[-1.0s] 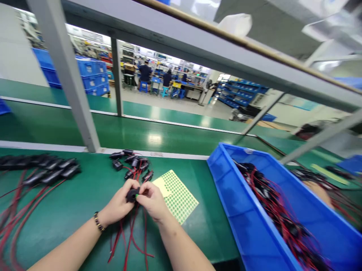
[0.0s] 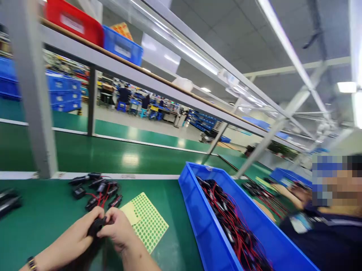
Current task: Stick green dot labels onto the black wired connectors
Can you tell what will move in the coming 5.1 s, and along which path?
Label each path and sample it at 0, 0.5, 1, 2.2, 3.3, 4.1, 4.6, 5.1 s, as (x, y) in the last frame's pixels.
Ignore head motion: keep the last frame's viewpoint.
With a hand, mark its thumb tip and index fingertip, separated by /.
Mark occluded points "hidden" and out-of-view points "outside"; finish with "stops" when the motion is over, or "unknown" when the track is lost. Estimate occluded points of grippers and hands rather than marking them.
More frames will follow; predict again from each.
black connector with red and black wires: (97, 227) (96, 225) outside outside stops
small yellow sticker backing piece: (130, 214) (130, 214) (130, 214) (130, 214) (133, 206) (115, 211) (104, 215) (100, 216)
left hand: (92, 232)/(101, 223) (91, 240)/(101, 219) outside/(11, 207) (99, 211)/(100, 216) (103, 213)/(104, 215) (104, 213)/(108, 212) (103, 213)/(98, 218) (103, 213)/(95, 220)
right hand: (95, 234)/(109, 221) (93, 229)/(104, 225) (106, 207)/(108, 214) (125, 222)/(135, 210) (133, 211)/(140, 205) (109, 217)/(113, 214) (99, 227)/(109, 205) (111, 217)/(106, 217)

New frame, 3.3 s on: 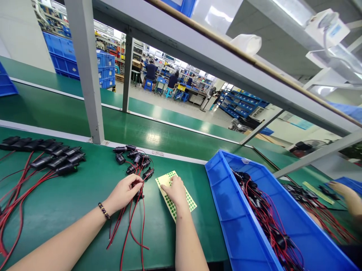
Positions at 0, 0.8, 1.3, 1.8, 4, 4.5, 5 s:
small yellow sticker backing piece: (163, 182) (151, 184) (143, 185) (140, 185) hidden (163, 183) (163, 183)
right hand: (163, 186)/(169, 182) (147, 187)/(150, 186) (140, 194)/(147, 178) (149, 188)/(145, 187) (157, 185)/(158, 184) (152, 186)/(153, 187) (148, 188)/(149, 191)

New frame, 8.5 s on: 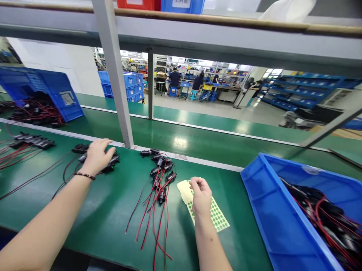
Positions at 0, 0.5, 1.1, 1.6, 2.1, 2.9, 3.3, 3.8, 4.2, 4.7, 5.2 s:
small yellow sticker backing piece: (184, 190) (184, 188) (164, 189) (162, 184) (160, 187) (159, 186) (159, 187) (155, 175) (141, 134) (142, 137) (142, 137)
black connector with red and black wires: (146, 153) (146, 153) (146, 153) (146, 153) (146, 153) (146, 153) (146, 153) (146, 153) (146, 153) (147, 153) (116, 136)
left hand: (114, 148)/(114, 142) (163, 182)/(163, 184) (169, 193)/(165, 189) (165, 188)/(165, 178) (166, 190)/(163, 189) (162, 185)/(161, 185) (162, 188)/(161, 188) (158, 170)/(157, 170) (142, 130)/(139, 133) (149, 157)/(147, 154) (111, 131)/(120, 128)
right hand: (192, 179)/(192, 181) (183, 194)/(191, 187) (165, 194)/(165, 191) (170, 191)/(171, 190) (170, 192)/(167, 189) (173, 191)/(171, 185) (171, 193)/(168, 185) (177, 189)/(180, 181) (178, 188)/(181, 182) (180, 185)/(183, 180) (182, 185)/(188, 180)

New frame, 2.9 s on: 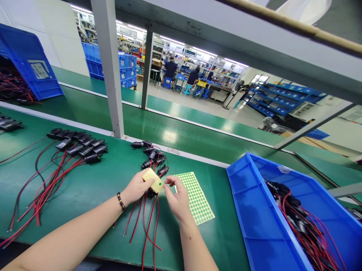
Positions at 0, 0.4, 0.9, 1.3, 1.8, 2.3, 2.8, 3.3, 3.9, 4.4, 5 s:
small yellow sticker backing piece: (153, 180) (153, 181) (149, 168) (134, 123) stops
black connector with red and black wires: (137, 145) (137, 145) (137, 145) (137, 145) (140, 144) (107, 124) (146, 174) (155, 183) (152, 184) (153, 186) (154, 189)
left hand: (155, 179)/(154, 179) (155, 182)/(155, 181) (152, 163)/(150, 163) (135, 119)/(132, 121) (141, 149)/(139, 146) (101, 116)/(113, 114) (149, 171)/(150, 163) (160, 190)/(157, 180) (157, 191)/(156, 180) (155, 191)/(156, 183) (154, 194)/(155, 186)
right hand: (167, 186)/(166, 179) (164, 187)/(162, 179) (171, 183)/(175, 176) (172, 182)/(176, 176) (174, 180)/(178, 174) (177, 180)/(182, 175) (177, 181)/(182, 176) (173, 181)/(178, 176) (166, 185)/(173, 178) (161, 187)/(167, 181) (160, 189)/(166, 182)

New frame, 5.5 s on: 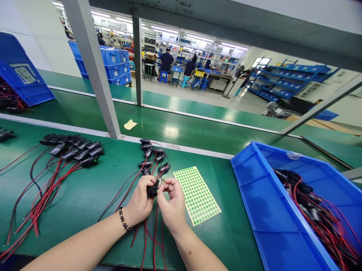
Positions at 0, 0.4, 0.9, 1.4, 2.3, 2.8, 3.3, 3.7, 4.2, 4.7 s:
black connector with red and black wires: (152, 191) (150, 189) (153, 192) (108, 156) hidden hidden hidden hidden hidden hidden
black connector with red and black wires: hidden hidden hidden hidden hidden (148, 150) (149, 177) (152, 185) stops
left hand: (152, 192)/(154, 185) (152, 192)/(152, 184) (150, 198)/(157, 189) (108, 160)/(107, 147) (135, 153)/(137, 153) (150, 155)/(148, 155) (157, 183)/(154, 177) (158, 187)/(156, 180) (156, 189)/(154, 182) (155, 190)/(154, 184)
right hand: (160, 189)/(164, 183) (159, 187)/(163, 179) (152, 192)/(159, 181) (166, 179)/(172, 171) (170, 177)/(173, 173) (171, 176)/(173, 173) (171, 177)/(170, 180) (163, 186)/(164, 191) (160, 186)/(160, 192) (162, 187)/(161, 192)

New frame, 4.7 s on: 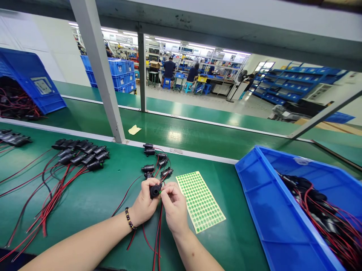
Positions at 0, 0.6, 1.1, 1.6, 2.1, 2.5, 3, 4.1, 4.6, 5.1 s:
black connector with red and black wires: (154, 191) (155, 192) (155, 191) (153, 190) (157, 192) (153, 184) (66, 146) hidden hidden hidden
left hand: (158, 194)/(156, 187) (158, 194)/(157, 188) (158, 194)/(157, 188) (157, 194)/(155, 186) (156, 196)/(160, 189) (155, 190)/(156, 180) (74, 152)/(71, 146) unknown
right hand: (164, 190)/(163, 196) (162, 192)/(162, 198) (160, 192)/(165, 194) (159, 192)/(162, 191) (161, 195)/(166, 194) (162, 188)/(167, 191) (162, 187)/(163, 191) (201, 173)/(202, 171) (192, 181)/(199, 177) (192, 187)/(198, 179)

